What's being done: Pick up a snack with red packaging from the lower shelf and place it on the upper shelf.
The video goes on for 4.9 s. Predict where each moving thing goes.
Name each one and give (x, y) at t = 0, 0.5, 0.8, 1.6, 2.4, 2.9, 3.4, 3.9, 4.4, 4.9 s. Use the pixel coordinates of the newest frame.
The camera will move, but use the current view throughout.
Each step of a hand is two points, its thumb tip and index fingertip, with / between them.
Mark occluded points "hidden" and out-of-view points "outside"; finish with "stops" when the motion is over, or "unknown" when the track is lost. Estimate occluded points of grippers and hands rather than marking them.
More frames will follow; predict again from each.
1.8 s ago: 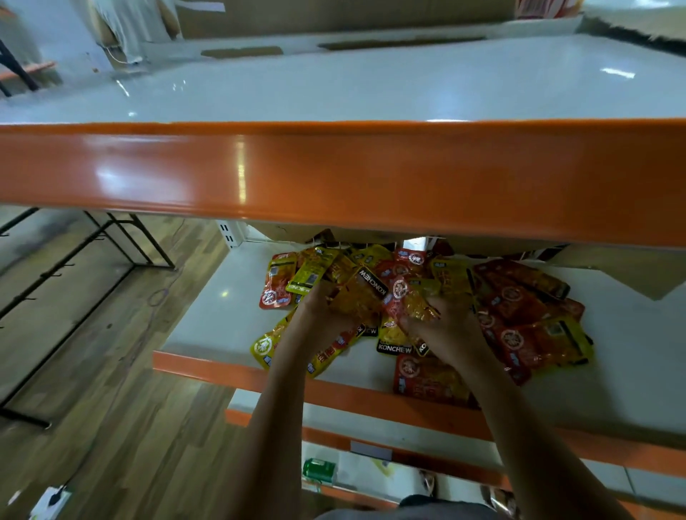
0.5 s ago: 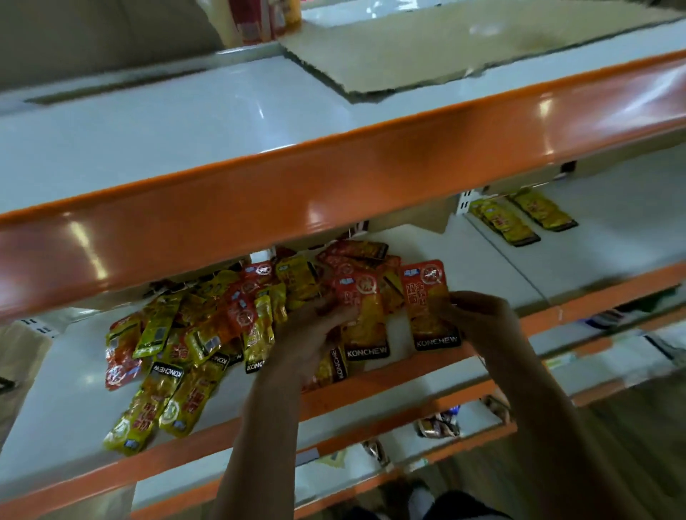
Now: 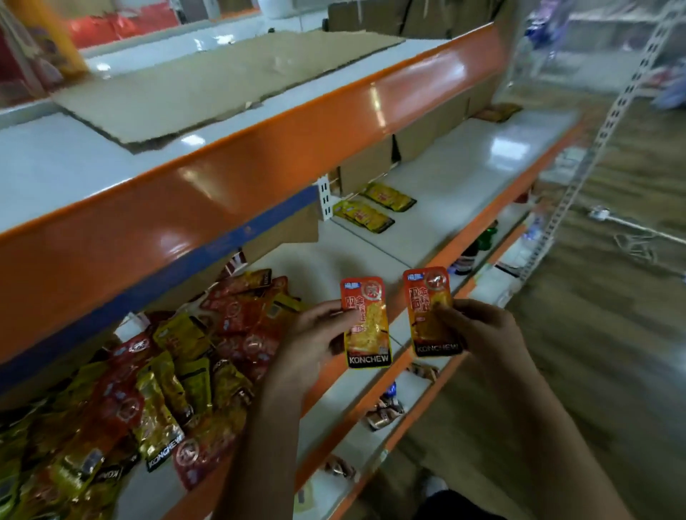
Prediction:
red KONCHEW snack packet: (366, 322) (499, 274) (558, 239) (546, 154) (541, 111) (524, 113) (519, 111) (516, 111) (511, 107) (505, 112)
red KONCHEW snack packet: (432, 311) (570, 278) (627, 240) (593, 150) (568, 101) (541, 105) (521, 104) (515, 109) (517, 107) (519, 105)
left hand: (361, 319)/(361, 308) (498, 266)/(490, 260) (552, 236)/(555, 229) (540, 152)/(541, 147) (536, 110)/(531, 109) (517, 115)/(513, 113) (512, 111)/(508, 112) (510, 109)/(505, 112) (504, 108)/(501, 107) (495, 114)/(494, 110)
right hand: (440, 306)/(437, 306) (580, 272)/(573, 278) (636, 234)/(629, 240) (600, 144)/(594, 150) (572, 97)/(571, 99) (547, 99)/(542, 101) (527, 96)/(522, 98) (521, 101)/(516, 103) (521, 100)/(519, 102) (522, 99)/(522, 102)

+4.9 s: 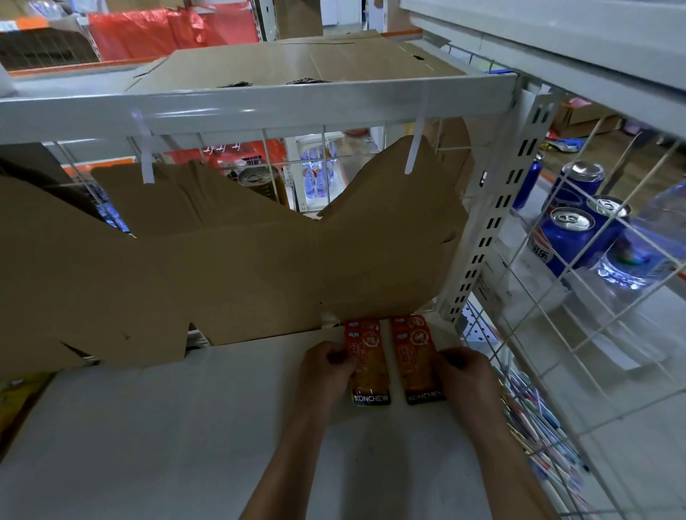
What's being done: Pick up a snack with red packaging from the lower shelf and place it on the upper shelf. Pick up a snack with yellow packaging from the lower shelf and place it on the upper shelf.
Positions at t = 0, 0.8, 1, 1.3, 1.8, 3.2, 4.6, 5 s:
left hand: (357, 355)/(353, 349) (355, 354)/(350, 349) (354, 355)/(350, 348) (357, 355)/(350, 348) (348, 355)/(336, 348) outside outside outside
right hand: (436, 359)/(430, 364) (436, 352)/(431, 363) (437, 350)/(432, 351) (437, 348)/(434, 347) (423, 353)/(423, 340) outside outside outside

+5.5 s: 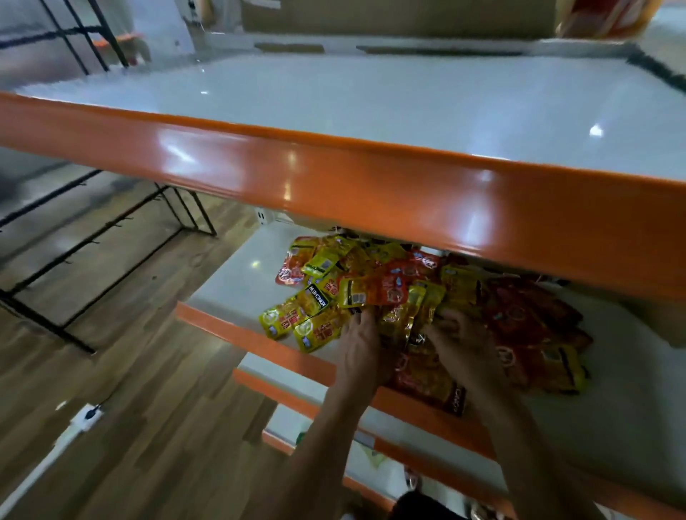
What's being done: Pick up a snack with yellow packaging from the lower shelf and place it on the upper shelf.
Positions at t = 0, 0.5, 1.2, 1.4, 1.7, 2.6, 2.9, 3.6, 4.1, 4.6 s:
yellow KONCHEW snack packet: (399, 315) (398, 309) (374, 307) (372, 308) (369, 315) (420, 331) (446, 358) (600, 461) outside outside
yellow KONCHEW snack packet: (427, 308) (425, 303) (433, 312) (434, 318) (437, 321) (499, 339) (536, 382) outside outside outside
left hand: (397, 333)/(378, 314) (417, 329)/(381, 299) (375, 304)/(365, 311) (373, 311)/(363, 305) (355, 303)/(360, 308) (420, 315)/(422, 314) (456, 352)/(459, 343) (613, 458)/(623, 440) outside outside
right hand: (426, 324)/(435, 311) (425, 304)/(425, 320) (448, 300)/(446, 304) (445, 298)/(443, 301) (427, 318)/(432, 314) (494, 328)/(497, 324) (531, 377)/(535, 374) outside outside outside

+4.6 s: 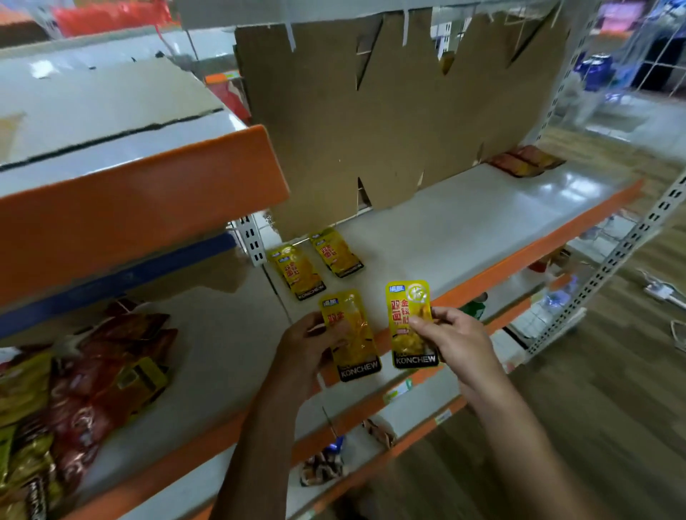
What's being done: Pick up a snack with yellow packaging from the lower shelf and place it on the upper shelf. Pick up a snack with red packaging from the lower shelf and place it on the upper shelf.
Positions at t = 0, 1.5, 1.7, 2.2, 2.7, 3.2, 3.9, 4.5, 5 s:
yellow KONCHEW snack packet: (350, 336) (310, 285) (309, 284) (303, 287) (304, 288) (304, 290) (303, 288) (299, 278) (299, 278)
yellow KONCHEW snack packet: (412, 324) (344, 266) (345, 269) (344, 271) (340, 271) (341, 271) (340, 272) (336, 258) (336, 258)
left hand: (347, 326)/(347, 317) (297, 277)/(292, 274) (294, 274)/(291, 273) (287, 274)/(285, 271) (289, 276)/(287, 273) (286, 278)/(284, 276) (287, 276)/(282, 277) (296, 306)/(270, 323) (257, 380)/(194, 410)
right hand: (410, 318)/(415, 313) (355, 245)/(359, 247) (353, 245)/(357, 248) (350, 247)/(353, 246) (349, 248)/(350, 250) (348, 248)/(352, 247) (351, 244)/(355, 245) (326, 292)/(313, 270) (285, 366)/(255, 325)

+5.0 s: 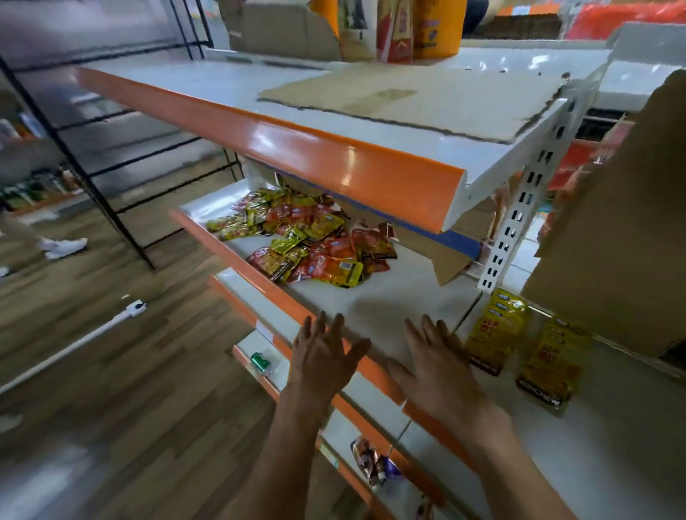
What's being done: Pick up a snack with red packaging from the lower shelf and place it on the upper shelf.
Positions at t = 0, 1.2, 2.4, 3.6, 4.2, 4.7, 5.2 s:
red KONCHEW snack packet: hidden hidden (270, 210) (255, 211) (290, 267) (344, 385) outside
red KONCHEW snack packet: hidden hidden (292, 213) (267, 223) (294, 309) (347, 468) outside
left hand: (370, 338)/(338, 311) (239, 258)/(231, 246) (258, 212)/(267, 200) (252, 211)/(254, 212) (286, 267)/(292, 263) (336, 380)/(349, 381) outside
right hand: (388, 352)/(409, 312) (245, 254)/(267, 239) (279, 221)/(304, 208) (271, 221)/(263, 226) (298, 307)/(300, 309) (353, 474)/(355, 476) outside

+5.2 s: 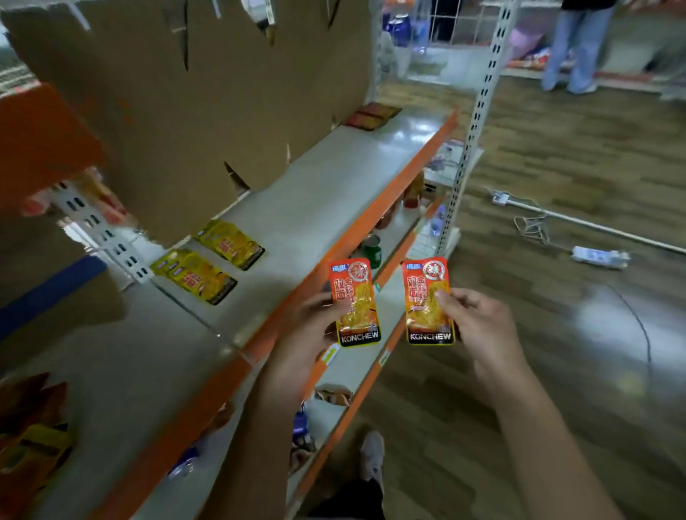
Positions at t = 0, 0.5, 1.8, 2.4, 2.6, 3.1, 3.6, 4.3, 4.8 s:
red KONCHEW snack packet: (354, 302) (413, 205) (396, 124) (387, 116) (385, 116) (381, 115) (376, 122) stops
red KONCHEW snack packet: (428, 301) (467, 212) (427, 112) (401, 101) (394, 104) (388, 111) stops
left hand: (351, 306)/(349, 300) (410, 204)/(403, 204) (390, 125)/(388, 127) (380, 120)/(380, 117) (378, 117)/(377, 117) (374, 115)/(373, 116) (369, 124)/(370, 123) (365, 126)/(365, 127) (366, 127)/(366, 128)
right hand: (437, 291)/(434, 295) (481, 206)/(477, 206) (431, 101)/(429, 102) (401, 90)/(402, 93) (395, 94)/(394, 96) (390, 101)/(387, 104) (391, 101)/(387, 106) (392, 100)/(389, 102) (391, 99)/(389, 99)

